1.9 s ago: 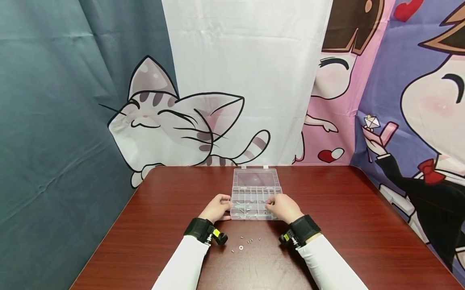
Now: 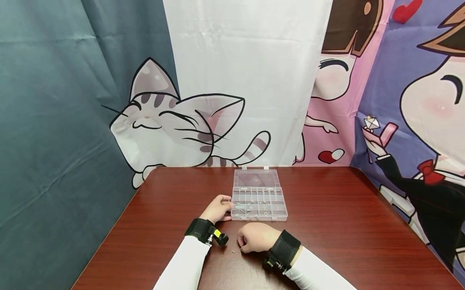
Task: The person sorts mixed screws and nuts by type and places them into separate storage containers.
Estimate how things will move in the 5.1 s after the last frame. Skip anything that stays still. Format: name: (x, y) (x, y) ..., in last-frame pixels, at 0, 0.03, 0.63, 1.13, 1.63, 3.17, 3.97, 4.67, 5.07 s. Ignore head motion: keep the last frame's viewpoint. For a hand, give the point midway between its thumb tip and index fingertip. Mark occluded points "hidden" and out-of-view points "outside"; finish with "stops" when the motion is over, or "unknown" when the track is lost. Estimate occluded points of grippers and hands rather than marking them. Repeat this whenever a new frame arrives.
small silver washer: hidden hidden (241, 233) (263, 209) (265, 210) hidden hidden hidden hidden
right hand: (239, 249) (239, 249) (236, 234) (257, 210) (260, 210) unknown

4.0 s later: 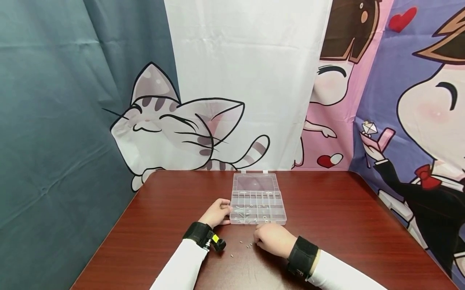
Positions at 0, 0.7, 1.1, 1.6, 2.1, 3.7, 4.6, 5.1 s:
right hand: (252, 243) (254, 242) (262, 218) (272, 204) (271, 205) (246, 244) stops

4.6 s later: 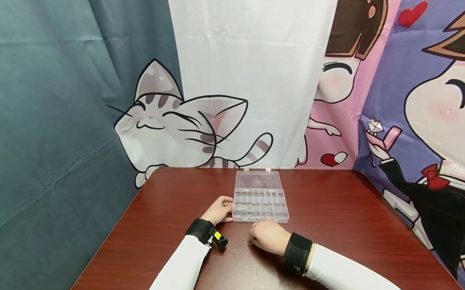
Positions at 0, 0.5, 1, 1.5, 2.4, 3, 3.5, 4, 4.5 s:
right hand: (248, 242) (250, 241) (261, 220) (276, 205) (277, 205) (277, 205) (261, 217) (250, 243) (247, 243)

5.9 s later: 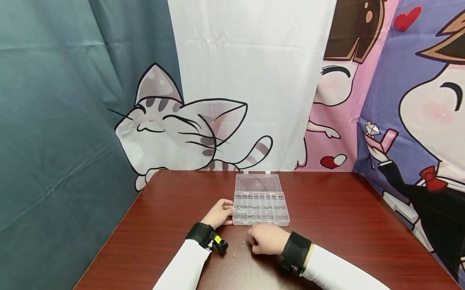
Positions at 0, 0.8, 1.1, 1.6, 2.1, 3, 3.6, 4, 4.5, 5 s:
right hand: (249, 246) (269, 209) (275, 206) stops

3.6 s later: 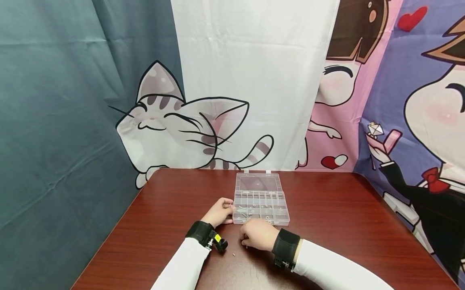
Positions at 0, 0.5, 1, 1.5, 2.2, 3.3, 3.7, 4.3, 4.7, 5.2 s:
right hand: (237, 243) (237, 243) (240, 235) (258, 211) (274, 206) (275, 206) (262, 212) (241, 247) stops

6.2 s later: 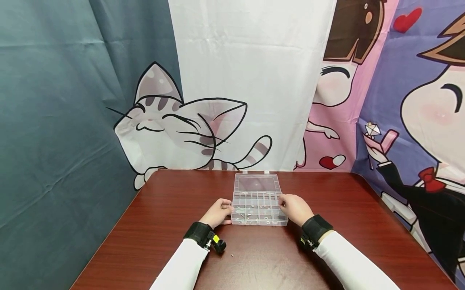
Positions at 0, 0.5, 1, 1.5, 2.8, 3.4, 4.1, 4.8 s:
right hand: (275, 206) (276, 207) (276, 207) (268, 210) (228, 259) (223, 260) (231, 252) (270, 206)

